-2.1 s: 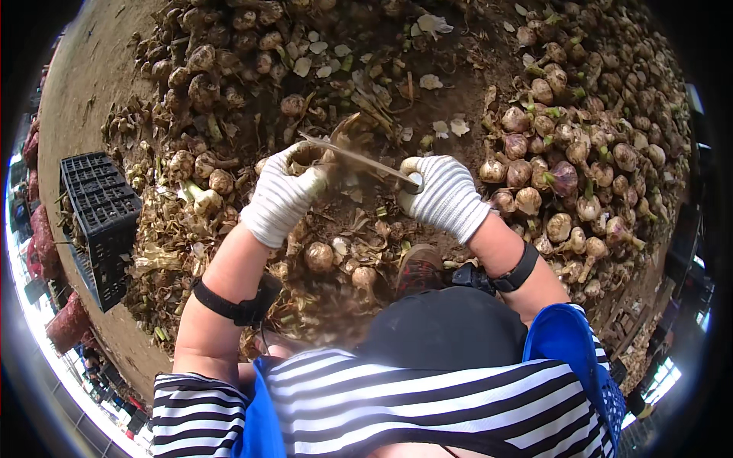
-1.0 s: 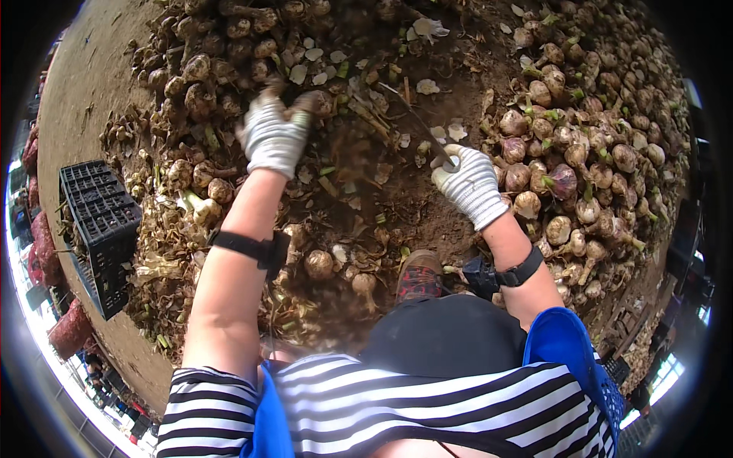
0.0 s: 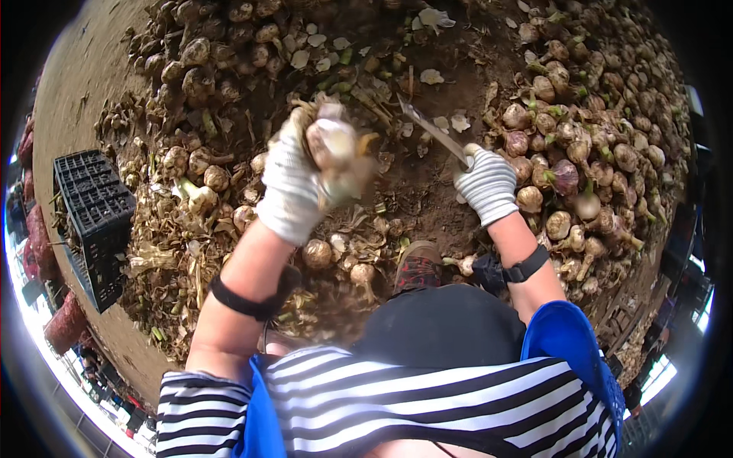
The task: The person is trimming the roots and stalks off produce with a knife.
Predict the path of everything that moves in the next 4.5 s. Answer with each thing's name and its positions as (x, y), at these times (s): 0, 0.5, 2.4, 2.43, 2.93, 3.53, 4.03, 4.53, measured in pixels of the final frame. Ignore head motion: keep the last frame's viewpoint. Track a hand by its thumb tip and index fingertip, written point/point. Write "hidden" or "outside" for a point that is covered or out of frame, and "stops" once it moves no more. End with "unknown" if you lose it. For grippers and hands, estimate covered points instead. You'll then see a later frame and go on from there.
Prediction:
broad steel knife: (439, 135) (381, 151) (377, 151) (394, 148) (382, 147) (396, 135) (407, 126) (336, 182)
pinkish garlic bulb: (333, 142) (328, 171) hidden hidden hidden hidden hidden hidden
pale garlic bulb: hidden hidden (326, 182) (329, 193) (319, 169) (472, 114) hidden hidden
dirty garlic bulb: (175, 160) (175, 160) (175, 160) (175, 160) (175, 160) (175, 160) (184, 160) (301, 147)
left hand: (326, 125)/(331, 114) (329, 163)/(332, 130) (339, 178)/(344, 159) (319, 167)/(335, 152) (315, 168)/(326, 137) (347, 114)/(319, 34) (197, 172)/(175, 147) (297, 146)/(303, 125)
right hand: (457, 171)/(461, 162) (411, 186)/(409, 184) (421, 175)/(424, 167) (434, 172)/(436, 163) (408, 192)/(406, 184) (423, 181)/(422, 171) (424, 178)/(422, 172) (393, 183)/(394, 174)

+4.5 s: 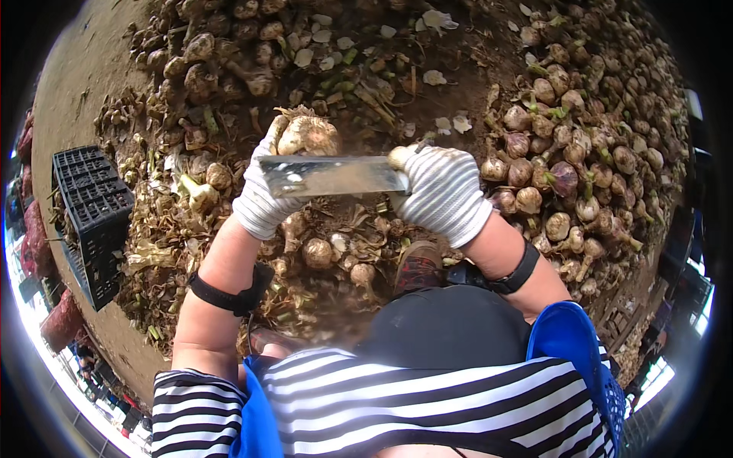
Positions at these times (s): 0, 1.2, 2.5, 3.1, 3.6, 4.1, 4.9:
broad steel knife: (341, 175) (372, 150) (355, 164) (420, 120) (377, 141) (437, 126) (348, 170)
dirty garlic bulb: (307, 139) (331, 181) hidden hidden hidden hidden hidden
garlic bulb with long stalk: hidden hidden (326, 129) (293, 119) (294, 154) hidden hidden
left hand: (302, 138)/(309, 117) (327, 164)/(345, 143) (323, 134)/(333, 114) (267, 94)/(290, 96) (298, 140)/(302, 108) (204, 117)/(169, 92) (293, 122)/(324, 117)
right hand: (398, 178)/(400, 169) (411, 182)/(410, 173) (405, 173)/(409, 163) (438, 167)/(438, 162) (410, 181)/(408, 178) (434, 173)/(436, 161) (407, 170)/(409, 163)

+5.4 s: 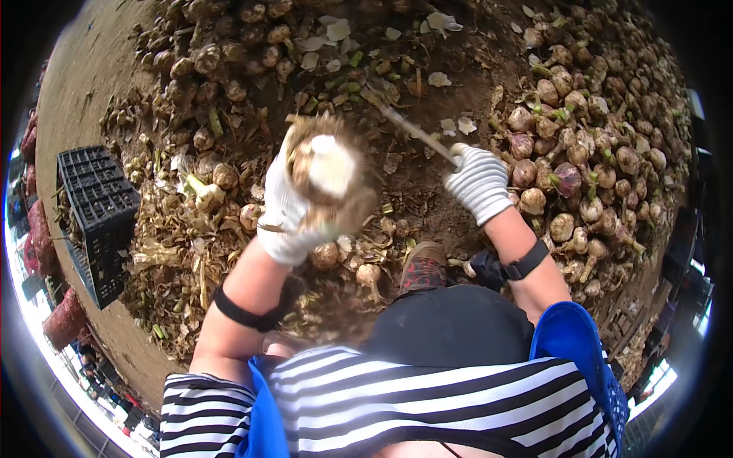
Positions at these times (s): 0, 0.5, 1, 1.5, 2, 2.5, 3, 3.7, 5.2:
broad steel knife: (415, 131) (381, 137) (413, 143) (417, 129) (352, 163) (324, 181) (401, 136) (414, 134) (437, 129)
tan garlic bulb: (204, 139) (204, 139) (204, 139) (200, 146) (295, 132) (329, 148) (292, 129) hidden hidden
tan garlic bulb with dry stalk: (225, 176) (225, 176) (225, 176) (225, 176) (225, 176) (225, 176) (225, 176) (225, 176) (335, 172)
left hand: (322, 162)/(334, 132) (302, 165)/(329, 138) (319, 121)/(320, 85) (202, 143)/(193, 147) (304, 160)/(289, 113) (354, 177)/(350, 147) (281, 128)/(289, 106) (352, 135)/(344, 101) (309, 124)/(338, 126)
right hand: (450, 168)/(452, 158) (412, 182)/(412, 176) (441, 188)/(443, 175) (435, 173)/(435, 169) (407, 170)/(409, 160) (386, 183)/(387, 167) (424, 174)/(419, 176) (448, 181)/(449, 175) (464, 160)/(468, 147)

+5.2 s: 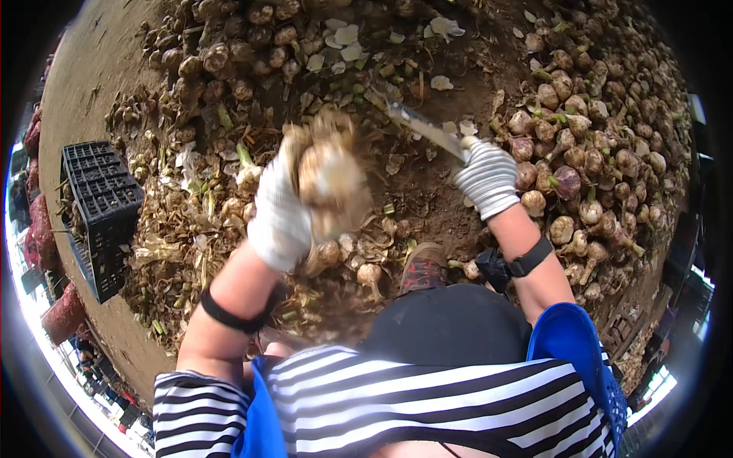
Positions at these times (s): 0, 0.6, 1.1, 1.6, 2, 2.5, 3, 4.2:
broad steel knife: (428, 131) (368, 158) (398, 133) (355, 163) (327, 193) (406, 120) (355, 159) (353, 174)
tan garlic bulb with dry stalk: (329, 174) (323, 180) (492, 88) hidden hidden hidden hidden hidden
white garlic bulb with green stalk: (250, 176) (250, 176) (264, 163) (275, 153) (326, 157) (299, 140) (320, 209) (592, 188)
left hand: (303, 130)/(331, 131) (329, 177)/(336, 163) (300, 113)/(319, 66) (259, 133)/(281, 136) (295, 137)/(327, 139) (259, 119)/(292, 114) (334, 193)/(344, 166) (326, 185)/(313, 135)
right hand: (456, 159)/(459, 146) (403, 177)/(397, 176) (417, 169)/(417, 158) (406, 174)/(406, 170) (387, 186)/(385, 175) (424, 163)/(426, 158) (403, 183)/(400, 179) (404, 180)/(405, 171)

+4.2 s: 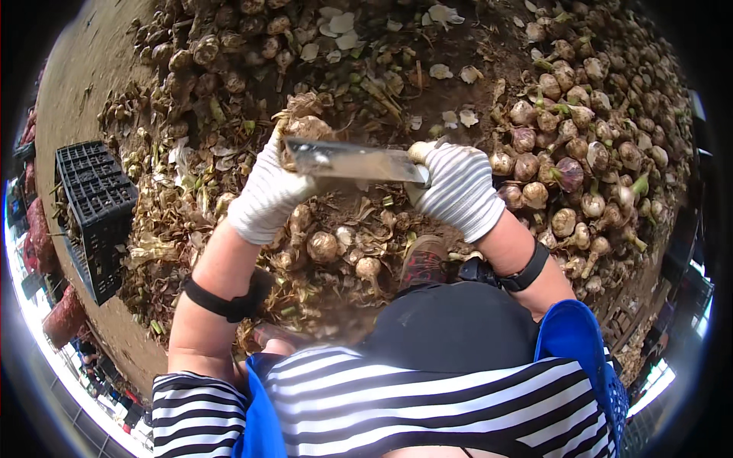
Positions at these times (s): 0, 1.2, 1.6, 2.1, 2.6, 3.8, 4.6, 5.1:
broad steel knife: (360, 163) (374, 145) (420, 139) (408, 133) (339, 180) (364, 162) (416, 123) (349, 166)
brown garlic bulb: (308, 132) (325, 166) hidden hidden hidden hidden hidden hidden
dirty garlic bulb: hidden hidden hidden (301, 186) (331, 146) (318, 172) hidden hidden
small pinkish garlic bulb: hidden hidden hidden hidden (249, 214) (249, 214) (240, 174) (305, 134)
left hand: (331, 172)/(319, 120) (334, 157)/(348, 125) (361, 106)/(369, 70) (302, 211)/(299, 171) (347, 164)/(341, 134) (337, 170)/(332, 149) (241, 187)/(236, 162) (326, 156)/(318, 115)
right hand: (413, 171)/(414, 162) (413, 173)/(410, 172) (431, 179)/(431, 170) (431, 174)/(431, 166) (398, 182)/(402, 170) (416, 186)/(414, 178) (428, 167)/(427, 157) (400, 172)/(404, 165)

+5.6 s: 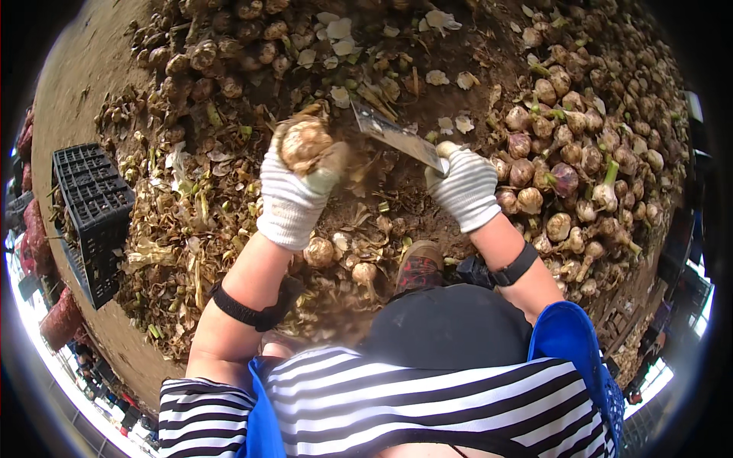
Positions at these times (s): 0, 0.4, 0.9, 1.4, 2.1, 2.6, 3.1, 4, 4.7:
broad steel knife: (401, 139) (347, 176) (404, 131) (368, 164) (418, 138) (418, 130) (365, 152) (396, 128) hidden
small pinkish garlic bulb: (306, 144) (330, 147) (306, 133) (319, 180) hidden hidden hidden hidden hidden
tan garlic bulb with green stalk: hidden hidden hidden hidden hidden (292, 160) (319, 123) (294, 136) (513, 146)
left hand: (345, 145)/(327, 126) (329, 151)/(338, 138) (307, 139)/(312, 116) (344, 180)/(349, 168) (284, 202)/(272, 162) (287, 180)/(287, 148) (346, 152)/(326, 107) (291, 140)/(304, 122) (372, 165)/(390, 93)
right hand: (429, 164)/(438, 157) (398, 178)/(405, 173) (421, 180)/(421, 177) (411, 185)/(408, 185) (431, 182)/(432, 175) (433, 177)/(432, 174) (418, 165)/(422, 159) (420, 180)/(417, 175) (419, 177)/(419, 162)

